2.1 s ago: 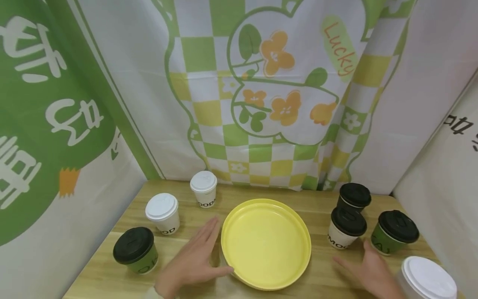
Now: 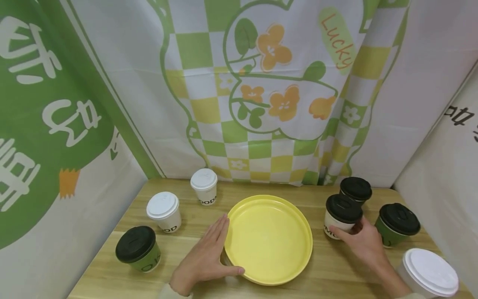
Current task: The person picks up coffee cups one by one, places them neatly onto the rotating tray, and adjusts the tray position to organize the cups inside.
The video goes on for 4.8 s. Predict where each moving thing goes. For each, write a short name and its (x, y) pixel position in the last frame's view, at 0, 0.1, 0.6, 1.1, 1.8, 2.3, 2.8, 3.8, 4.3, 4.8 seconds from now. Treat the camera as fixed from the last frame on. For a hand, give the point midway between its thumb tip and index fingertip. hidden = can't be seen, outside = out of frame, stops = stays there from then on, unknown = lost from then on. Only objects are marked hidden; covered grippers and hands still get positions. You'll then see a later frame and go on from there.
white cup with black lid: (341, 217) (341, 216) (337, 212) (321, 211) (293, 212) (271, 217) (254, 224) (240, 233) stops
right hand: (327, 218) (327, 216) (322, 212) (307, 211) (280, 214) (259, 219) (243, 226) (229, 235) (230, 236) (245, 233)

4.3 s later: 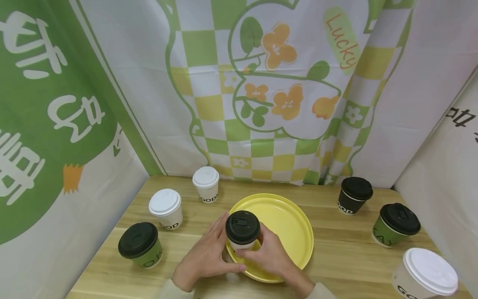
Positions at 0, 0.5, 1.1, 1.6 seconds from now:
right hand: (232, 234) (247, 230) (276, 223) (302, 220)

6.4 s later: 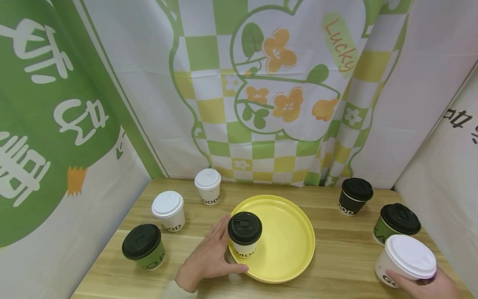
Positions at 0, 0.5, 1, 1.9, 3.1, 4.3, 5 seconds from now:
white cup with white lid: (405, 262) (387, 251) (366, 240) (334, 232) (294, 237) (278, 249) (278, 253)
right hand: (390, 262) (373, 248) (351, 238) (319, 229) (280, 236) (264, 249) (264, 252)

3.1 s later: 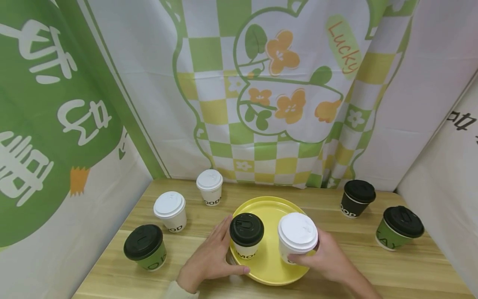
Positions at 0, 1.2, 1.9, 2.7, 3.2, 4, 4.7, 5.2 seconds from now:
white cup with black lid: (246, 235) (246, 235) (246, 235) (246, 235) (246, 235) (246, 235) (244, 226) (244, 220)
white cup with white lid: (297, 238) (279, 251) (279, 254) (280, 254) (278, 254) (278, 254) (266, 251) (260, 249)
right hand: (282, 238) (266, 251) (266, 254) (267, 256) (285, 248) (336, 231) (346, 219) (347, 209)

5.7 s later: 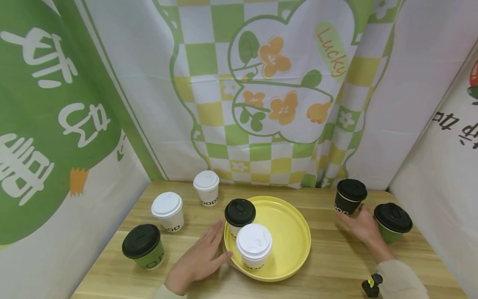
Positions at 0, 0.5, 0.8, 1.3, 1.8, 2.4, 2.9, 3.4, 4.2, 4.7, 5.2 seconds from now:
white cup with black lid: (240, 218) (242, 214) (242, 213) (243, 211) (245, 207) (250, 204) stops
white cup with white lid: (254, 246) (250, 243) (250, 243) (247, 242) (243, 237) (240, 231) stops
black cup with black lid: (350, 198) (349, 198) (350, 197) (349, 197) (349, 197) (349, 197) (349, 198) (348, 197) (337, 197) (325, 200) (309, 206)
right hand: (341, 205) (332, 204) (334, 201) (334, 199) (335, 196) (336, 196) (337, 197) (335, 195) (323, 196) (312, 200) (296, 205)

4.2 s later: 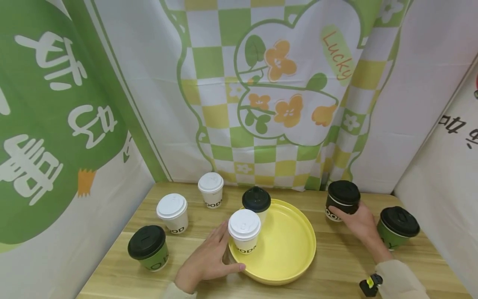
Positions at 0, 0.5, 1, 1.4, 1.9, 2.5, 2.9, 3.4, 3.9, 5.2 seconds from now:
black cup with black lid: (342, 200) (330, 202) (315, 208) (300, 216) (286, 229) (277, 244) (273, 248) stops
right hand: (328, 199) (317, 202) (301, 207) (287, 217) (273, 232) (265, 245) (262, 252) (260, 253) (260, 252) (314, 236)

